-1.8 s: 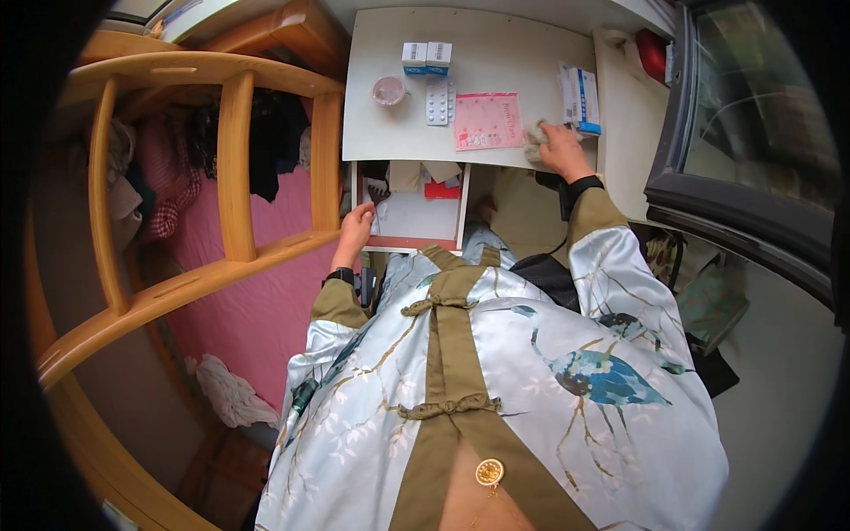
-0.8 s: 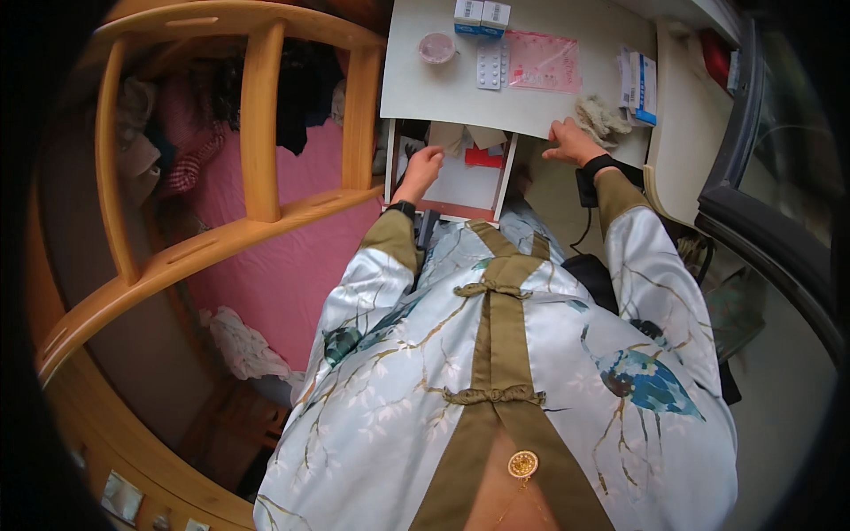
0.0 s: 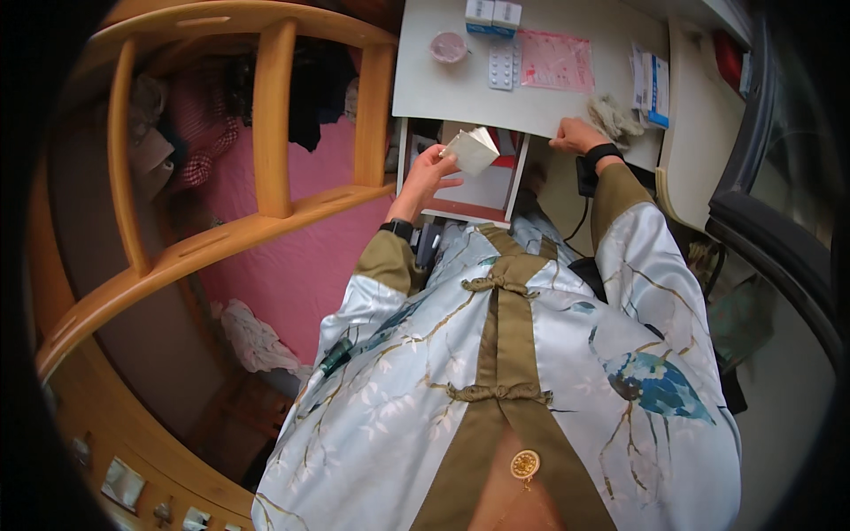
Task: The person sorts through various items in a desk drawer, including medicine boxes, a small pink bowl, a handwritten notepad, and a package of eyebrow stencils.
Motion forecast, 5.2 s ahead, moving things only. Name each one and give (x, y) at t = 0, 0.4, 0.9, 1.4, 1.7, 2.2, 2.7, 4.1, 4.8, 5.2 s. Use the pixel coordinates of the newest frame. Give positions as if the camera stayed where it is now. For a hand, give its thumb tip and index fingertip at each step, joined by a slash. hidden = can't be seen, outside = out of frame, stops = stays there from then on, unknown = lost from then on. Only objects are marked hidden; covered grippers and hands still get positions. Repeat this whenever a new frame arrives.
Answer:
handwritten sheet of notepaper: (471, 151) (487, 85) (466, 77) (463, 74) (458, 97) (460, 70) (455, 118) (474, 136) (458, 131) (459, 133)
left hand: (453, 156)/(455, 155) (446, 116)/(453, 113) (482, 112)/(457, 86) (432, 90)/(441, 79) (434, 91)/(442, 74) (397, 94)/(404, 74) (422, 121)/(438, 97) (390, 88)/(413, 87) (374, 91)/(400, 85) (370, 91)/(393, 85)
right hand: (545, 142)/(552, 137) (495, 100)/(488, 113) (486, 70)/(486, 91) (503, 63)/(511, 55) (482, 79)/(480, 73) (539, 91)/(545, 50) (510, 104)/(510, 50) (527, 66)/(515, 81) (529, 77)/(512, 87) (516, 91)/(502, 75)

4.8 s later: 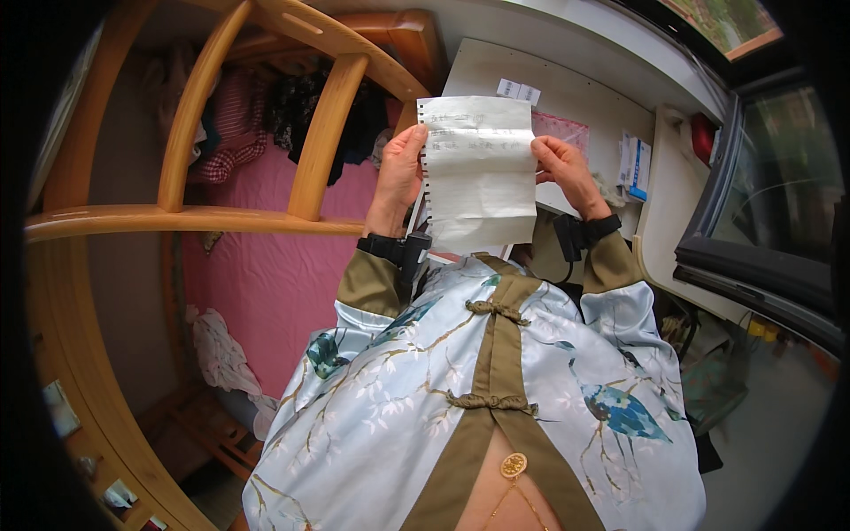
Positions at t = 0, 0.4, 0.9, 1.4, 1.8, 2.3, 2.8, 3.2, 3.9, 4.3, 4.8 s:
right hand: (539, 141)/(524, 149) (527, 150)/(518, 139) stops

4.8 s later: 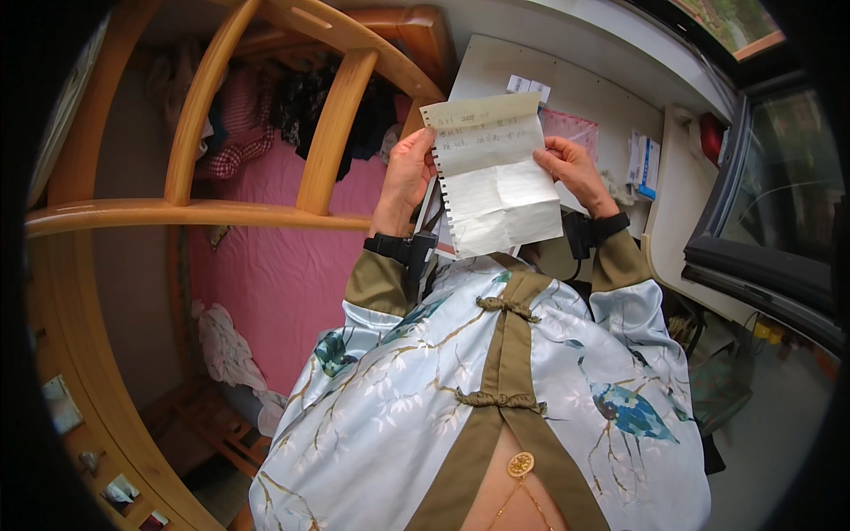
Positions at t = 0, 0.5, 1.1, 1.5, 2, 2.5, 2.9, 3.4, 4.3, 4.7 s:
handwritten sheet of notepaper: (493, 170) (495, 169) (495, 168) (499, 179) (498, 156) (509, 161) (501, 150) (504, 146) (492, 143) (489, 165)
left hand: (431, 130)/(447, 129) (431, 132)/(445, 129) (429, 130)/(448, 133) (440, 138)/(450, 140) (443, 136)/(451, 132) (458, 146)/(467, 137) (467, 157)/(453, 117) (464, 151)/(455, 119) (436, 129)/(452, 125) (440, 134)/(446, 134)
right hand: (537, 153)/(532, 150) (538, 149)/(532, 145) (538, 145)/(532, 141) (538, 146)/(531, 143) (541, 135)/(531, 127) (551, 134)/(540, 127) (557, 125)/(546, 109) (540, 144)/(532, 121) (551, 149)/(528, 138) (531, 158)/(513, 151)

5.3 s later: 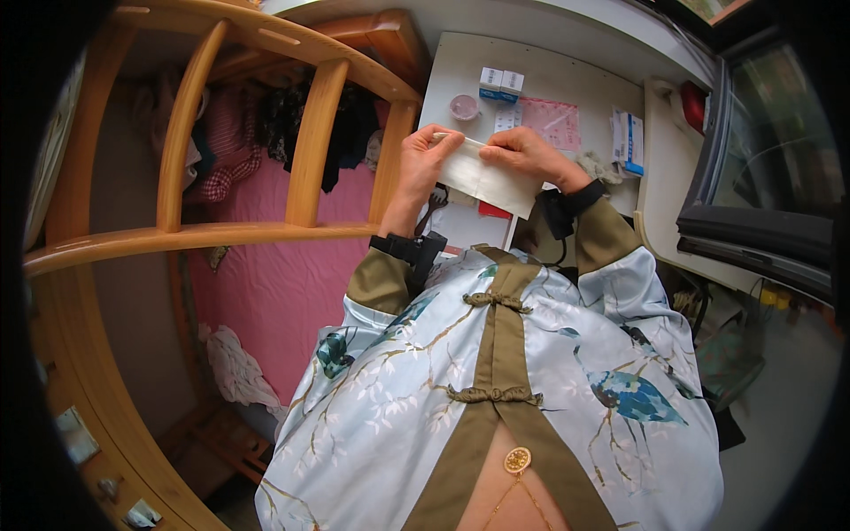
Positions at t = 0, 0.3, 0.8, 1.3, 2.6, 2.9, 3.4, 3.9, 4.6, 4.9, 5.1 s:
handwritten sheet of notepaper: (485, 177) (471, 167) (467, 165) (594, 106) (633, 141) stops
small spiral notepad: (464, 190) (464, 190) (464, 190) (464, 190) (464, 190) (464, 190) (483, 194) (469, 193) (483, 141) (483, 129) (478, 130)
left hand: (461, 137)/(460, 139) (436, 131)/(437, 133) (414, 120)/(429, 135) (376, 154)/(391, 167) (451, 191)/(452, 194) (461, 196)/(451, 192) (476, 197)/(465, 197) (457, 197)/(452, 194) (451, 117)/(496, 121) (457, 117)/(486, 111) (453, 120)/(477, 111)
right hand: (484, 156)/(491, 160) (505, 157)/(510, 170) (510, 158)/(521, 173) (598, 137)/(591, 144) (551, 176)/(550, 180) (530, 185)/(529, 188) (519, 191)/(518, 194) (506, 189)/(503, 180) (498, 133)/(494, 106) (487, 156)/(495, 109) (494, 154)/(492, 111)

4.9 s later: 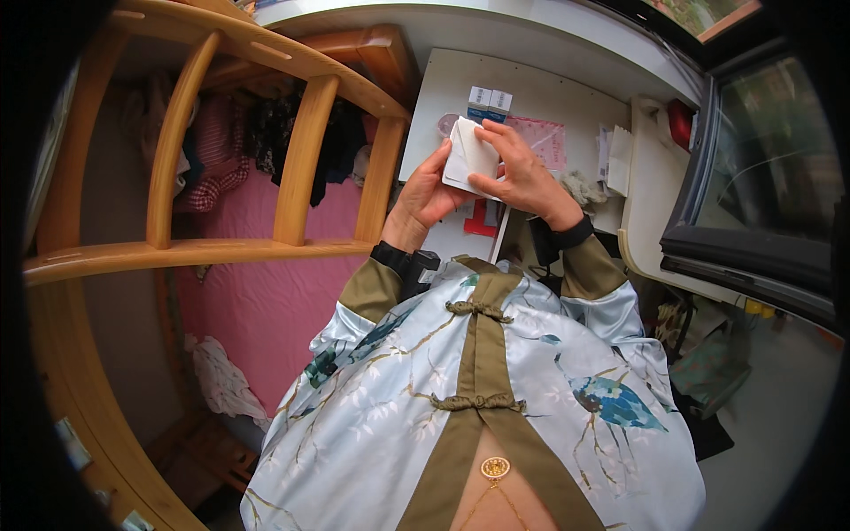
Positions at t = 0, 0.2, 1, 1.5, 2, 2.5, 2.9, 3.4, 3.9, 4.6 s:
small spiral notepad: (471, 157) (466, 158) (469, 178) (454, 181) (441, 172) (441, 172) (452, 188) (438, 180) stops
left hand: (445, 141)/(473, 134) (441, 144)/(465, 134) (440, 154)/(484, 155) (420, 156)/(464, 160) (430, 152)/(449, 149) (400, 138)/(449, 134) (425, 144)/(476, 152) (407, 140)/(459, 141) (412, 139)/(453, 134) (404, 141)/(453, 136)
right hand: (474, 180)/(482, 133) (481, 178)/(480, 134) (518, 121)/(514, 107) (498, 145)/(489, 131) (483, 151)/(466, 145) (466, 167)/(460, 162) (475, 147)/(468, 139) (472, 178)/(451, 155) (468, 179)/(469, 171) (474, 177)/(478, 175)

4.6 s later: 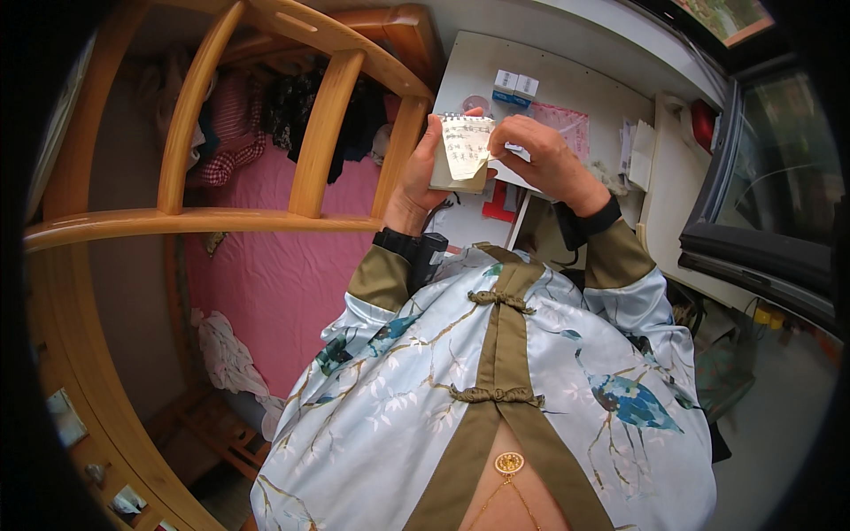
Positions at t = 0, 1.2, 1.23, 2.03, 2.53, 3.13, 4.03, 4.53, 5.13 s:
small spiral notepad: (464, 151) (485, 153) (482, 152) (504, 171) (478, 146) (565, 128) stops
small black item: hidden hidden hidden hidden hidden hidden (450, 180) (465, 185) (476, 188)
left hand: (430, 114)/(480, 114) (480, 147)/(487, 129) (480, 147)/(487, 129) (479, 144)/(485, 131) (452, 123)/(459, 121) (433, 153)/(441, 156) (450, 189)/(446, 189) (450, 183)/(447, 181) (464, 193)/(461, 189)
right hand: (500, 155)/(505, 152) (531, 110)/(519, 89) (531, 109)/(519, 87) (497, 143)/(497, 128) (490, 148)/(481, 144) (562, 140)/(567, 132) (538, 207)/(537, 204) (479, 200)/(493, 195) (474, 190)/(475, 203)

